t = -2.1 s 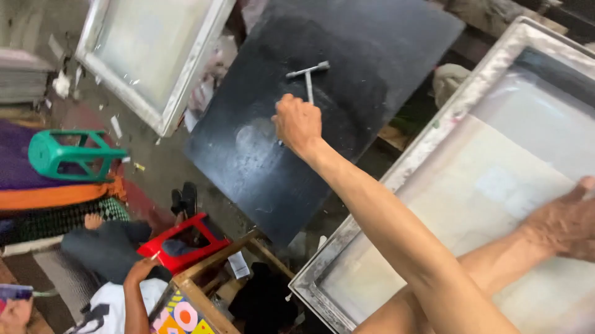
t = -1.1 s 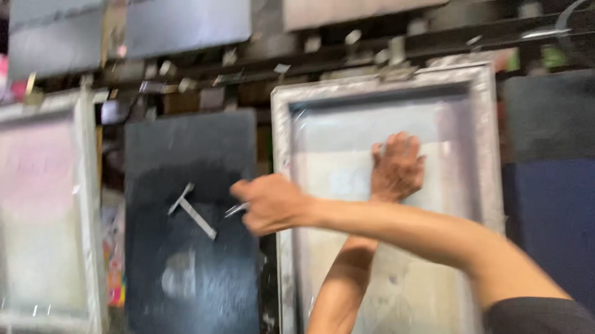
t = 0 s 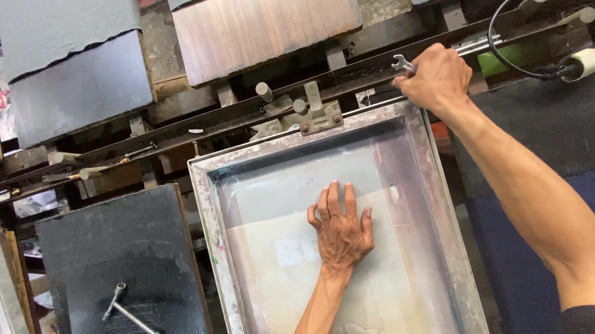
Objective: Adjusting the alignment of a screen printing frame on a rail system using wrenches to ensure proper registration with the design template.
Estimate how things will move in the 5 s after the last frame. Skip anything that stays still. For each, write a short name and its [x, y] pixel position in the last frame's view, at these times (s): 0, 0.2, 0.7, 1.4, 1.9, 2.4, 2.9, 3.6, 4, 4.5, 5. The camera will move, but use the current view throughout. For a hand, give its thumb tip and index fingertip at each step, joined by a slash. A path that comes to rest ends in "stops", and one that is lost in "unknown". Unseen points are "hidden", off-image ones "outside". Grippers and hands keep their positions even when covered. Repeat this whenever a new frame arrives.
small silver combination wrench: [411, 68] [412, 68] [420, 68] [417, 69] [415, 69] [426, 70] [423, 68] [420, 66] [423, 67] [417, 64] [424, 64]
right hand: [392, 80]/[414, 86] [394, 79]/[411, 86] [427, 63]/[431, 64] [409, 70]/[418, 79] [435, 57]/[436, 67] [456, 58]/[445, 65] [406, 53]/[419, 71] [451, 46]/[446, 60] [394, 77]/[417, 78] [394, 75]/[401, 85] [429, 59]/[428, 65]

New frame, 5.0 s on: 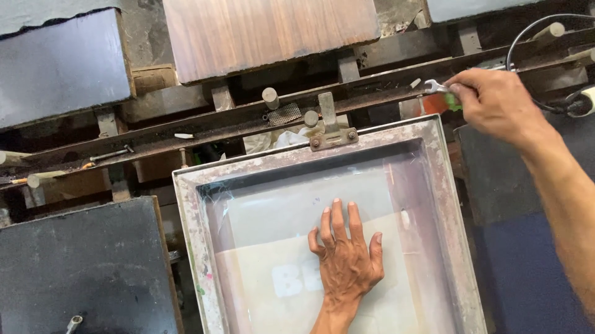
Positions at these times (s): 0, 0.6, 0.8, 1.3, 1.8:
right hand: [451, 85]/[446, 90] [433, 90]/[442, 91] [430, 88]/[436, 101] [460, 84]/[461, 97] [440, 90]/[457, 87]

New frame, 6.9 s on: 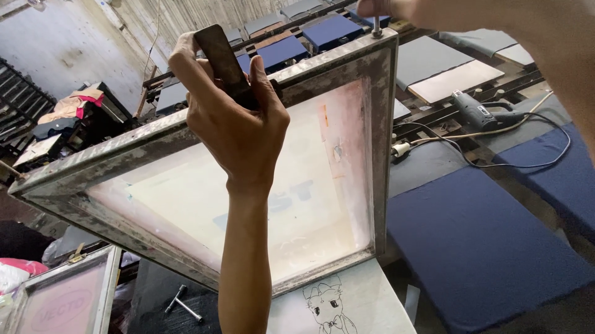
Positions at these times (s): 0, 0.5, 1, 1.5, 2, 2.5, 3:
small silver combination wrench: hidden hidden hidden hidden [409, 263] [400, 256] [396, 253]
large screen printing frame with BEST stencil: [256, 181] [251, 194] [263, 214] [284, 209] [328, 277] [326, 278] [323, 270]
left hand: [253, 58]/[210, 49] [264, 63]/[190, 39] [190, 245]/[148, 259] [200, 258]/[195, 253] [254, 299]/[250, 297] [256, 296]/[255, 298] [258, 291]/[257, 291]

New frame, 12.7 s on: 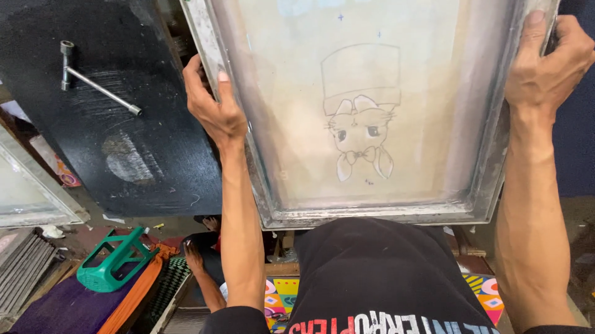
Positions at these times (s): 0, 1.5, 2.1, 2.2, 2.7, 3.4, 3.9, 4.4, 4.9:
small silver combination wrench: [555, 32] [560, 20] outside outside outside outside outside outside outside
left hand: [219, 75]/[205, 56] [225, 78]/[218, 71] outside outside outside outside outside outside outside
right hand: [538, 12]/[543, 54] [530, 20]/[543, 57] outside outside outside outside outside outside outside

